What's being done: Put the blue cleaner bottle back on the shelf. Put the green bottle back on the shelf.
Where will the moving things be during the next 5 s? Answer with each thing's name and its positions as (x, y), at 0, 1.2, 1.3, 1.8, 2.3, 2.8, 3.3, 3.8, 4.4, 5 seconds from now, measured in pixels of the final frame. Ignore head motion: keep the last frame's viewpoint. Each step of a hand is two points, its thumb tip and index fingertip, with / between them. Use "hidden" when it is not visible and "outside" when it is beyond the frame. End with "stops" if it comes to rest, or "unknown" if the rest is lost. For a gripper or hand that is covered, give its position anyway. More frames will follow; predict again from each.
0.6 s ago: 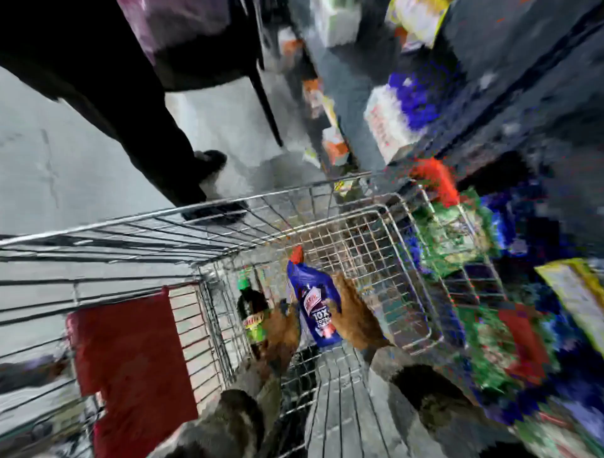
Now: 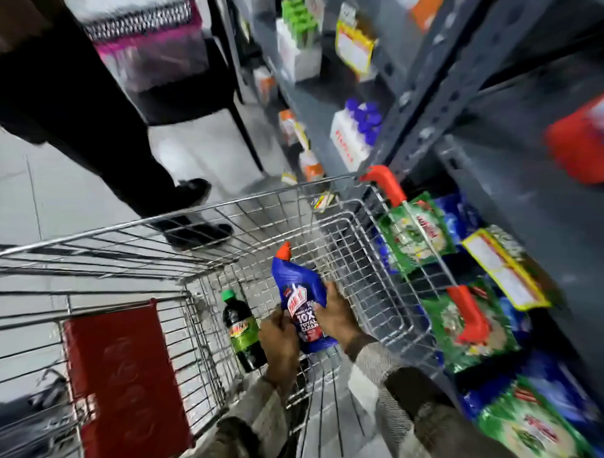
dark Sunny bottle with green cap: (243, 330) (243, 330) (243, 330) (243, 330) (243, 330) (243, 330) (243, 330) (238, 327) (283, 317) hidden

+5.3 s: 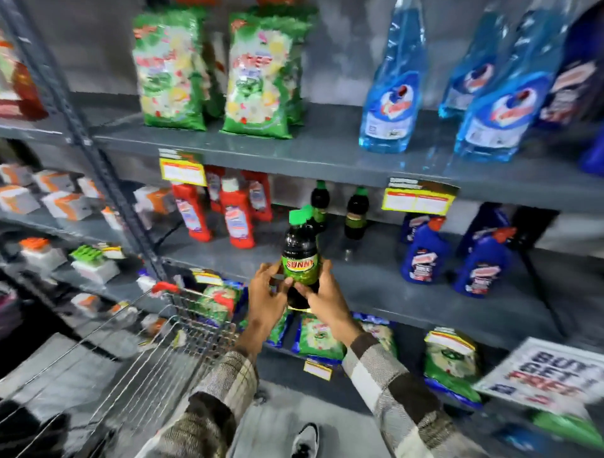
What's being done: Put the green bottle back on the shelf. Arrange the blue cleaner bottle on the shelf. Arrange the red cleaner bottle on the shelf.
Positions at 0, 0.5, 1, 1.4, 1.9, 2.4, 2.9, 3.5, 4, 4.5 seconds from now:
dark Sunny bottle with green cap: (300, 259) (347, 248) stops
blue Harpic cleaner bottle: (483, 265) (483, 265) (483, 265) (483, 265) (483, 265) (483, 265) (483, 268) (480, 271) (485, 281) (485, 281)
dark Sunny bottle with green cap: (311, 221) (311, 221) (311, 221) (306, 236) stops
left hand: (288, 280)/(290, 267) (337, 264)/(336, 249) (330, 262)/(325, 254) (314, 254)/(299, 252) (313, 251)/(298, 248) (378, 272)/(359, 257) (452, 280)/(402, 266) (444, 276)/(401, 268) (447, 278)/(400, 267) (238, 248)/(218, 249)
right hand: (295, 285)/(311, 263) (348, 272)/(362, 256) (334, 266)/(355, 246) (336, 264)/(358, 247) (337, 266)/(359, 250) (398, 282)/(414, 276) (454, 281)/(506, 281) (460, 280)/(507, 282) (455, 284)/(506, 292) (258, 259)/(268, 246)

